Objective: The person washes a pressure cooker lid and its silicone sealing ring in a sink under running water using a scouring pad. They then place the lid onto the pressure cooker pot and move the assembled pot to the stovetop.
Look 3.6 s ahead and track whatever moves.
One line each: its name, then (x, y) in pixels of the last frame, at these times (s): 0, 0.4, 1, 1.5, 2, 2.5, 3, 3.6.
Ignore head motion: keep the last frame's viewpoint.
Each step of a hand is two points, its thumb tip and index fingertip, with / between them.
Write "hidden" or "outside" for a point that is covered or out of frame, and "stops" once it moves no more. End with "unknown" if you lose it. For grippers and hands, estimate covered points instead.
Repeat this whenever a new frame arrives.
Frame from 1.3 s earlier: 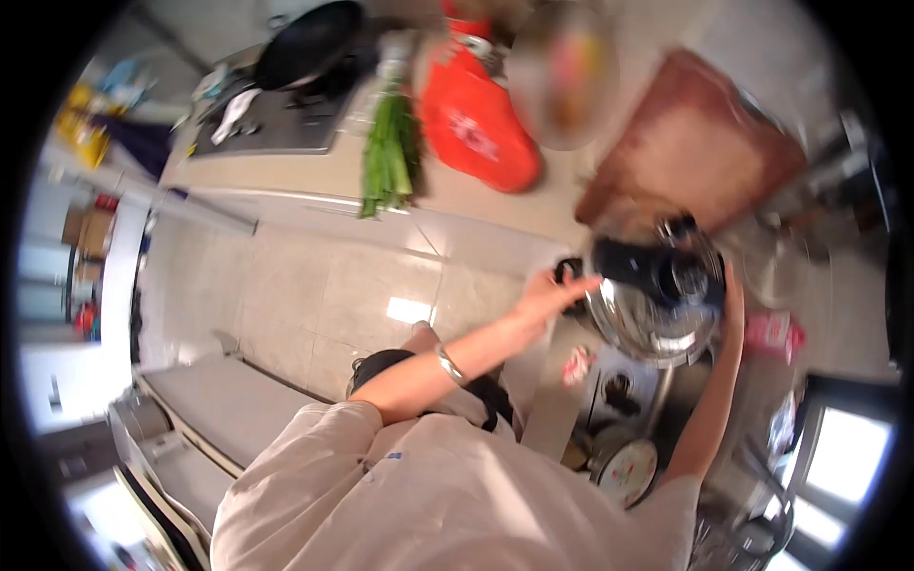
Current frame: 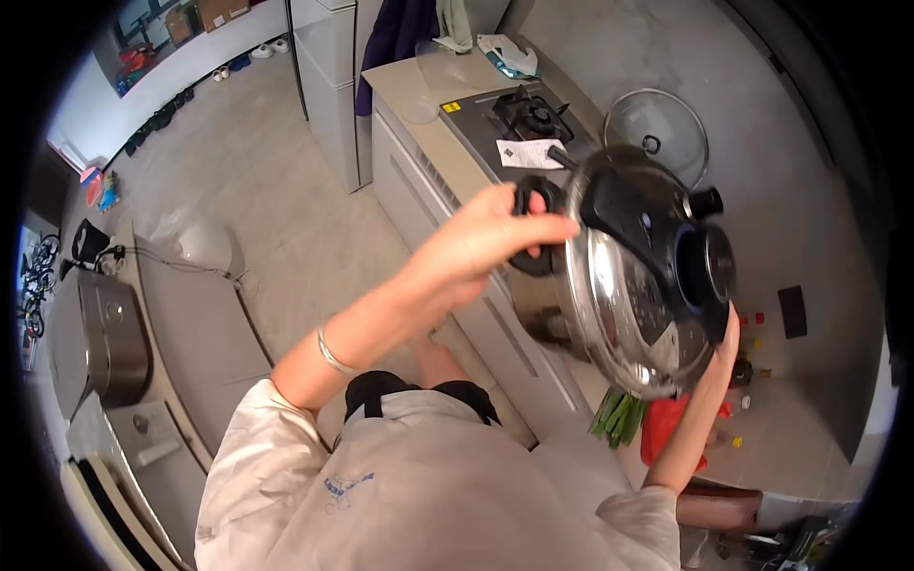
stainless steel pressure cooker with lid: (628, 274) (576, 79) (571, 95) stops
white paper receipt: (530, 154) (530, 154) (530, 154) (530, 154) (519, 168) (521, 145) (481, 158) (533, 426)
left hand: (579, 230)/(542, 228) (513, 19)/(497, 23) (536, 36)/(531, 37) (523, 26)/(520, 39) (463, 109)/(462, 113) (504, 143)/(506, 134) (482, 147)/(500, 163) (563, 420)/(554, 441)
right hand: (726, 285)/(712, 278) (668, 100)/(652, 100) (643, 123)/(636, 125) (625, 142)/(618, 149) (541, 174)/(557, 188) (547, 154)/(552, 158) (461, 162)/(467, 163) (540, 414)/(564, 427)

